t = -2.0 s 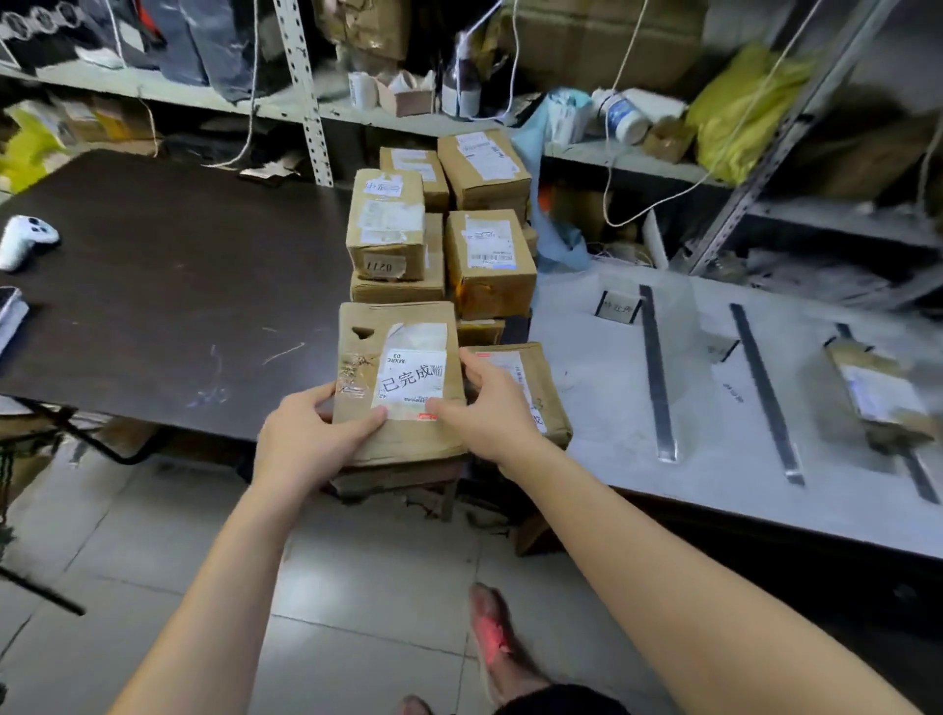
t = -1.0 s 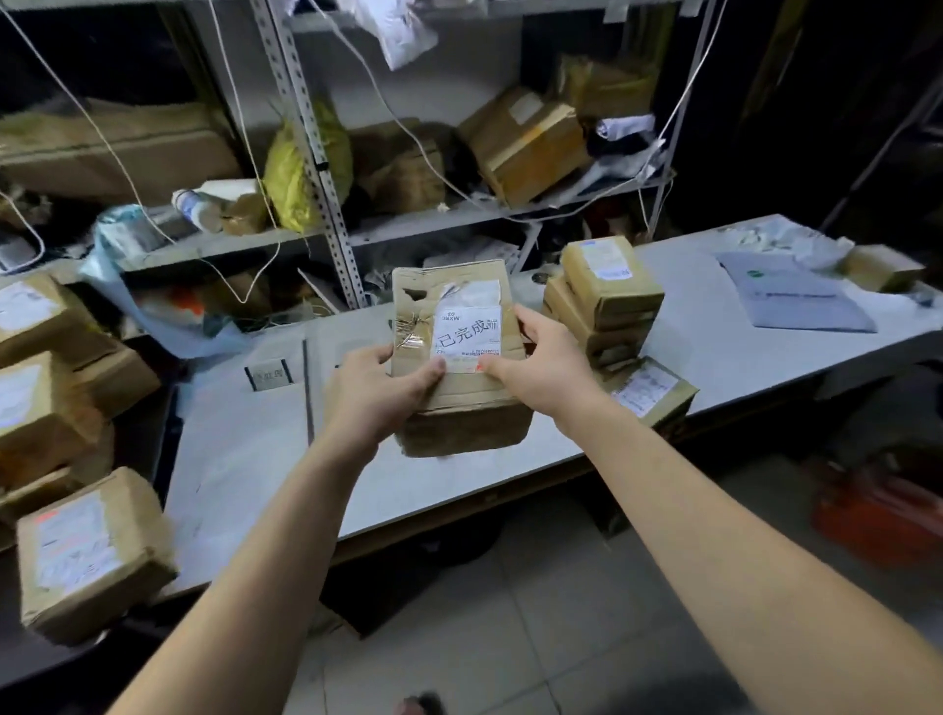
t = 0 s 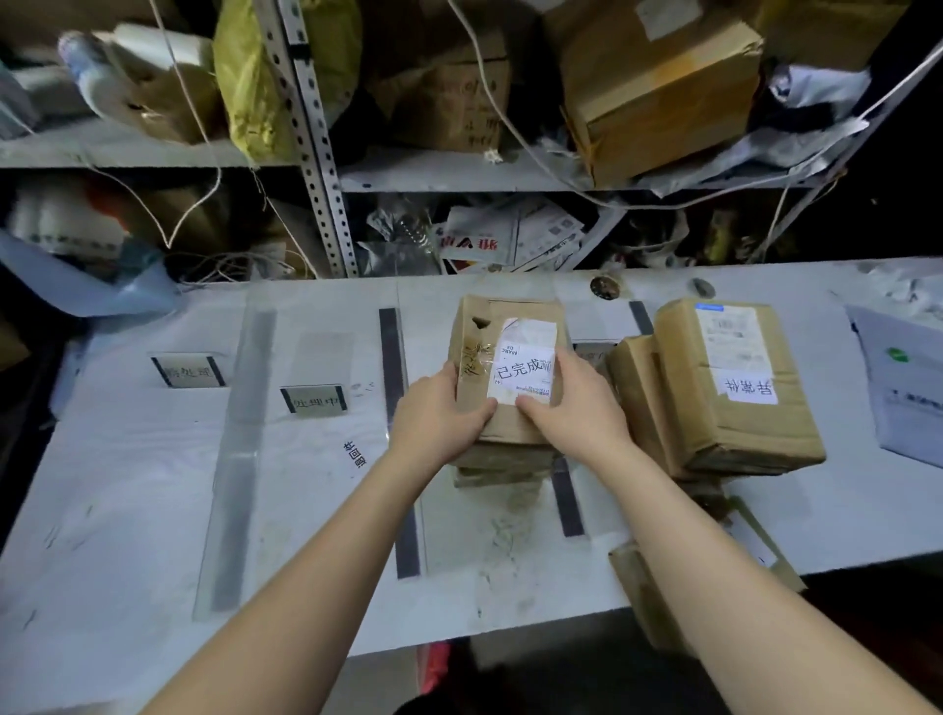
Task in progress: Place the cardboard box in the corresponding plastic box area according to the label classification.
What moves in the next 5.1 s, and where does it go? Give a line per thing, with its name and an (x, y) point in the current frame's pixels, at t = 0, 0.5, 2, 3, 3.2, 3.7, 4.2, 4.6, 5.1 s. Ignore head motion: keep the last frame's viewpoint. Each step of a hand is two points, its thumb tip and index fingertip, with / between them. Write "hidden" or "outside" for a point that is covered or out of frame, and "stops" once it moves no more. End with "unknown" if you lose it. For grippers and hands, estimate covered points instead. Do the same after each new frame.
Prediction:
flat box with red-stamped handwritten label: outside outside outside outside outside (548, 605) (524, 552) (518, 570) (518, 570)
left hand: (492, 398)/(466, 380) (79, 576)/outside outside outside/(127, 644) outside/(357, 662) (534, 605)/(513, 562) (517, 566)/(485, 535) (461, 580)/(421, 521) outside
right hand: (516, 397)/(541, 355) (180, 548)/(160, 446) outside outside/(324, 602) outside/(539, 611) (574, 615)/(612, 534) (549, 565)/(570, 507) (541, 560)/(540, 474) (128, 685)/(92, 560)

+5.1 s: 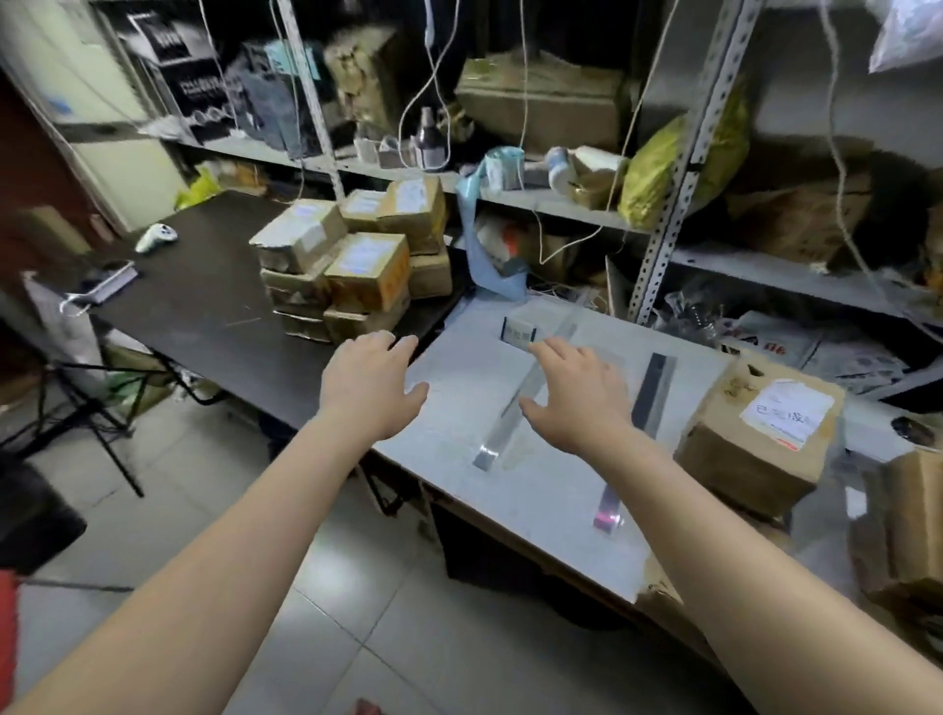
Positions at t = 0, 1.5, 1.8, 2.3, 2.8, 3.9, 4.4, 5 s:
small box with orange tape: (368, 268) (372, 248) (421, 230) (576, 340) (581, 410) (525, 371) stops
narrow box with two white labels: (298, 234) (298, 234) (298, 234) (298, 234) (298, 234) (298, 234) (300, 225) (429, 251)
left hand: (431, 375)/(411, 333) (357, 261)/(350, 260) (394, 244)/(394, 238) (545, 355)/(544, 346) (561, 421)/(550, 410) (291, 221)/(283, 212) (282, 230)/(283, 227) (399, 253)/(408, 241)
right hand: (520, 396)/(530, 341) (364, 258)/(384, 246) (408, 242)/(440, 231) (570, 351)/(597, 346) (579, 427)/(594, 426) (330, 237)/(349, 215) (291, 232)/(311, 227) (416, 260)/(434, 250)

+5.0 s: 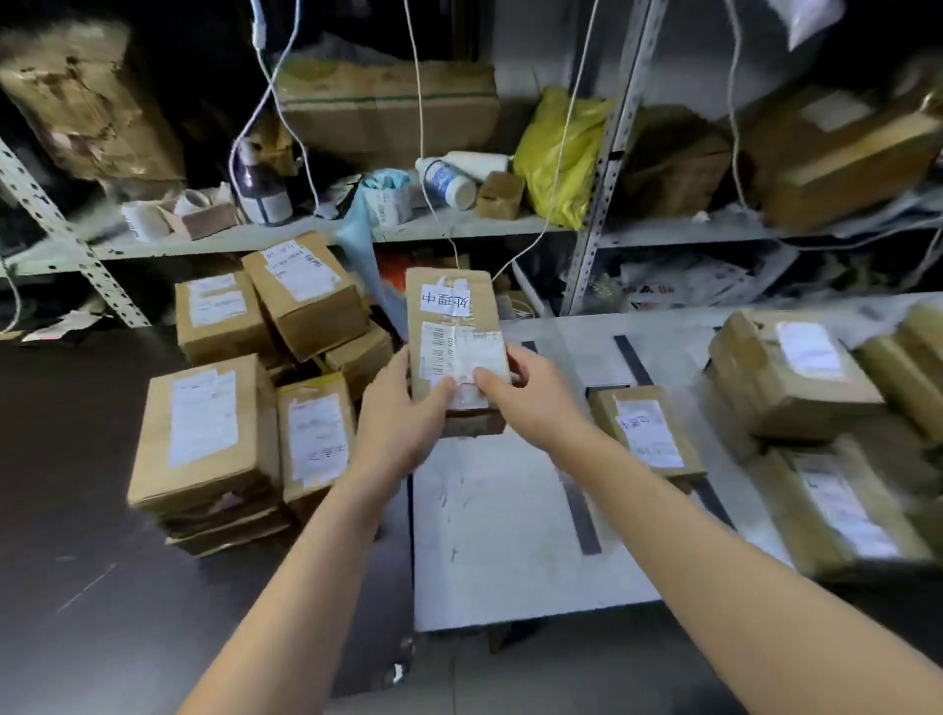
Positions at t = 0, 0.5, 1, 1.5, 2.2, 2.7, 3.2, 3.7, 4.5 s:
narrow box with two white labels: (455, 346) (659, 406) (658, 426) stops
square box with white label: (206, 435) (206, 435) (206, 435) (206, 435) (210, 425) (357, 365) (492, 430) stops
box with yellow tape: (315, 438) (315, 438) (315, 438) (315, 438) (315, 438) (315, 438) (315, 438) (315, 438) (335, 418)
left hand: (448, 373)/(434, 346) (677, 445)/(653, 417) (561, 410)/(534, 396) (165, 440)/(141, 440) (174, 449)/(178, 451) (341, 388)/(329, 388) (489, 454)/(476, 447) (398, 434)/(379, 422) (328, 449)/(313, 420)
right hand: (476, 370)/(475, 344) (690, 428)/(682, 410) (600, 397)/(596, 359) (253, 416)/(250, 379) (209, 442)/(242, 402) (373, 383)/(387, 345) (503, 451)/(515, 417) (443, 415)/(443, 377) (331, 450)/(344, 416)

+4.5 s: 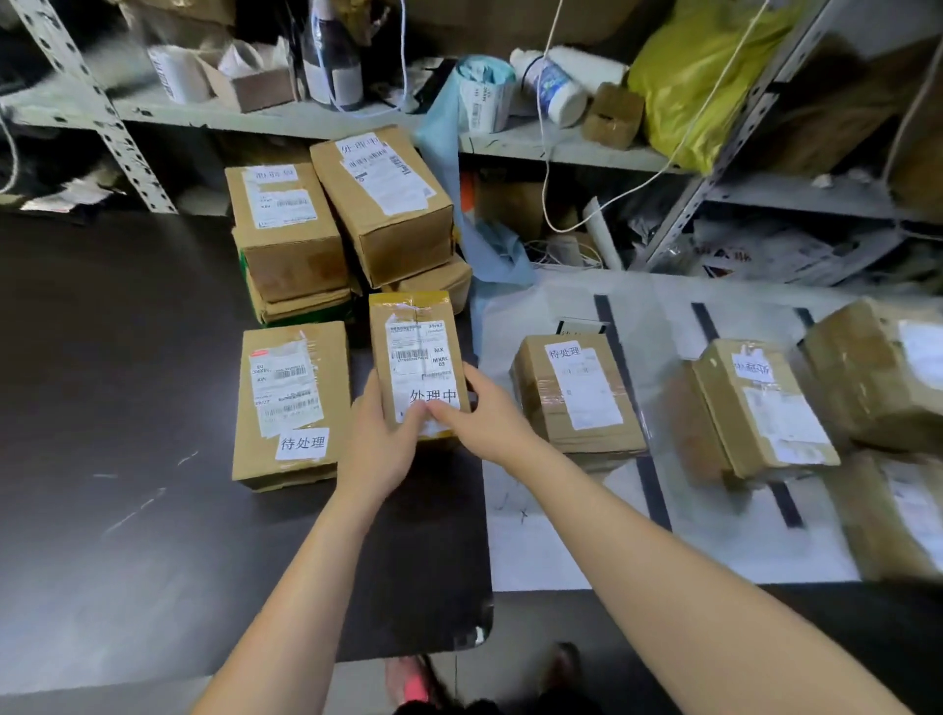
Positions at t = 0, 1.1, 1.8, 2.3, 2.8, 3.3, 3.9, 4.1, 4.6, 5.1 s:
box with yellow tape: (418, 361) (780, 361) (767, 390) stops
flat long box with two labels: (292, 404) (292, 404) (292, 404) (292, 404) (296, 392) (504, 362) (589, 394) (584, 393) (576, 389) (576, 389)
large box with long white label: (382, 199) (382, 199) (382, 199) (382, 199) (382, 199) (382, 199) (382, 199) (382, 199) (382, 199) (381, 180)
left hand: (423, 401)/(405, 365) (878, 404)/(840, 371) (537, 385)/(493, 314) (251, 425)/(215, 413) (269, 438)/(259, 417) (493, 413)/(482, 372) (599, 436)/(568, 405) (532, 421)/(494, 381) (374, 231)/(345, 230) (370, 197)/(350, 196)
right hand: (430, 403)/(439, 364) (891, 402)/(872, 377) (615, 368)/(605, 310) (337, 417)/(367, 379) (320, 442)/(326, 405) (534, 406)/(535, 384) (629, 425)/(630, 395) (614, 391)/(617, 358) (447, 235)/(452, 200) (392, 183)/(408, 177)

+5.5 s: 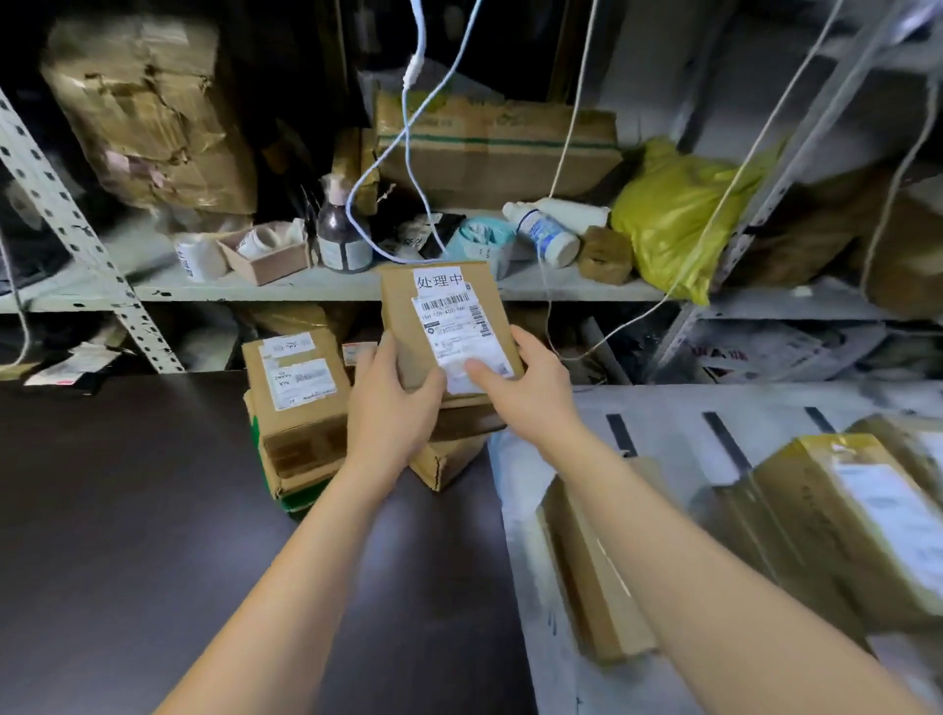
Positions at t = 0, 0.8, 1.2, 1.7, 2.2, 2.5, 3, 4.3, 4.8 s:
large box with long white label: (449, 339) outside outside stops
small brown box with two labels: (299, 395) (299, 395) (299, 395) (299, 395) (299, 395) (303, 390) (306, 391) (687, 676) (650, 710)
left hand: (439, 366)/(419, 331) outside outside/(921, 453) (699, 484)/(645, 423) (268, 414)/(244, 402) (280, 409)/(272, 397) (278, 439)/(260, 399) outside outside
right hand: (469, 365)/(483, 339) outside outside (773, 463)/(766, 394) (345, 417)/(364, 380) (312, 406)/(329, 398) (316, 431)/(323, 405) outside outside

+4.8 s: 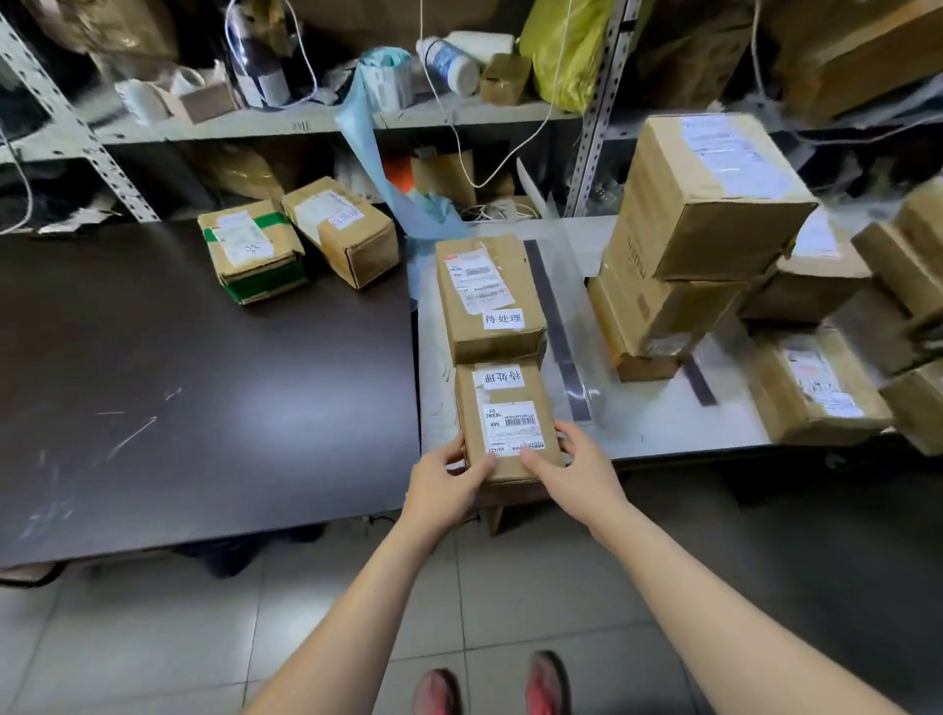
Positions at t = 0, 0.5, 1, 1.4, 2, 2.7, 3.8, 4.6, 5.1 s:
small brown box with two labels: (507, 417) (502, 417) (520, 437) (520, 437) (520, 437) (520, 437) hidden hidden hidden
box with green tape: (252, 251) (252, 251) (252, 251) (276, 259) (278, 273) (372, 317) (505, 387) hidden hidden
left hand: (495, 454)/(486, 426) (480, 423)/(457, 410) (269, 287)/(246, 276) (225, 253)/(206, 260) (227, 265)/(215, 256) (331, 352)/(303, 340) (475, 414)/(460, 403) (326, 228)/(305, 232) (334, 229)/(328, 214)
right hand: (522, 449)/(543, 418) (515, 398)/(529, 372) (340, 271)/(346, 240) (265, 251)/(282, 233) (244, 256)/(282, 241) (363, 345)/(423, 328) (521, 411)/(553, 380) (352, 219)/(376, 192) (345, 231)/(360, 214)

